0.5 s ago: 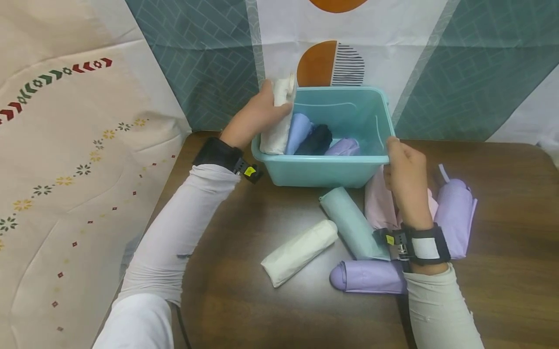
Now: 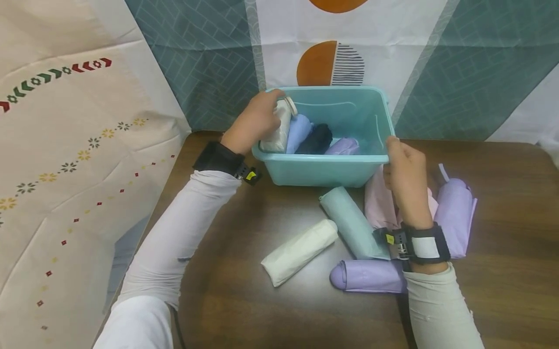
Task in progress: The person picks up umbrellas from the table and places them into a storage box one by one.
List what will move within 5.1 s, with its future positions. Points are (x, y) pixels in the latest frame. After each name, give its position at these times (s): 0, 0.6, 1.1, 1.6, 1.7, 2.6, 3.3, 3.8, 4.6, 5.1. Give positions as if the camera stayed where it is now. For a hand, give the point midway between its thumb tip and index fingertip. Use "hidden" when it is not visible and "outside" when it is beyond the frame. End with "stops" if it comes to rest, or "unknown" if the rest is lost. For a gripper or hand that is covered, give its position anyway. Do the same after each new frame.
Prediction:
off-white folded umbrella with round handle: (300, 252) (300, 252) (300, 252) (300, 252) (300, 252) (300, 252) (300, 252) (296, 253) (269, 224) (250, 202)
left hand: (277, 106) (285, 120) (268, 113) (245, 126) (243, 128) (260, 176) (305, 216) (314, 234) (274, 199) (245, 186)

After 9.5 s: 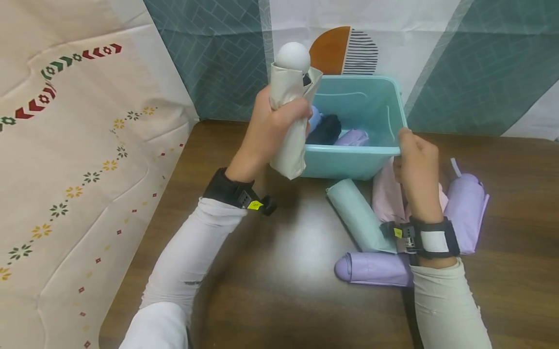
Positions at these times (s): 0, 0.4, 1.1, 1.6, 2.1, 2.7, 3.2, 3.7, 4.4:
off-white folded umbrella with round handle: (291, 113) (309, 100) (312, 98) (316, 105) (368, 126) stops
left hand: (302, 102) (321, 84) (323, 85) (322, 101) (309, 107) (314, 99) (298, 95) (273, 104) (249, 125)

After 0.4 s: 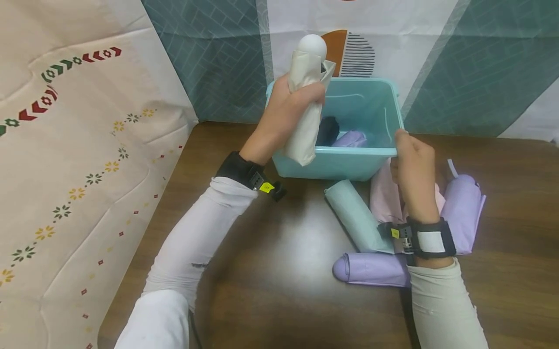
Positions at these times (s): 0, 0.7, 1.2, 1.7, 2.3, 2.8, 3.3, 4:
off-white folded umbrella with round handle: (307, 103) (310, 101) (313, 107) (365, 128) stops
left hand: (318, 87) (320, 88) (319, 103) (307, 109) (312, 102) (296, 98) (271, 107) (247, 127)

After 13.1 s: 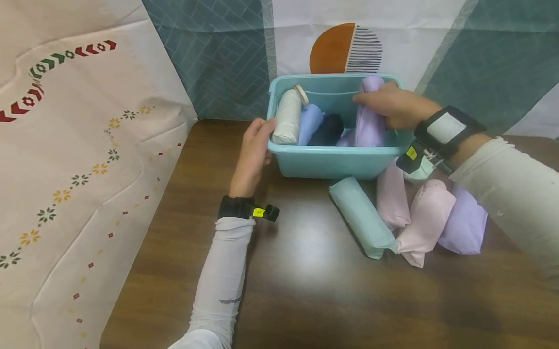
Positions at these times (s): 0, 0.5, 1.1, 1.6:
lavender folded umbrella with round handle: (370, 113) (369, 119) (350, 126) (350, 126)
right hand: (360, 99) (362, 108) (364, 100) (388, 86)

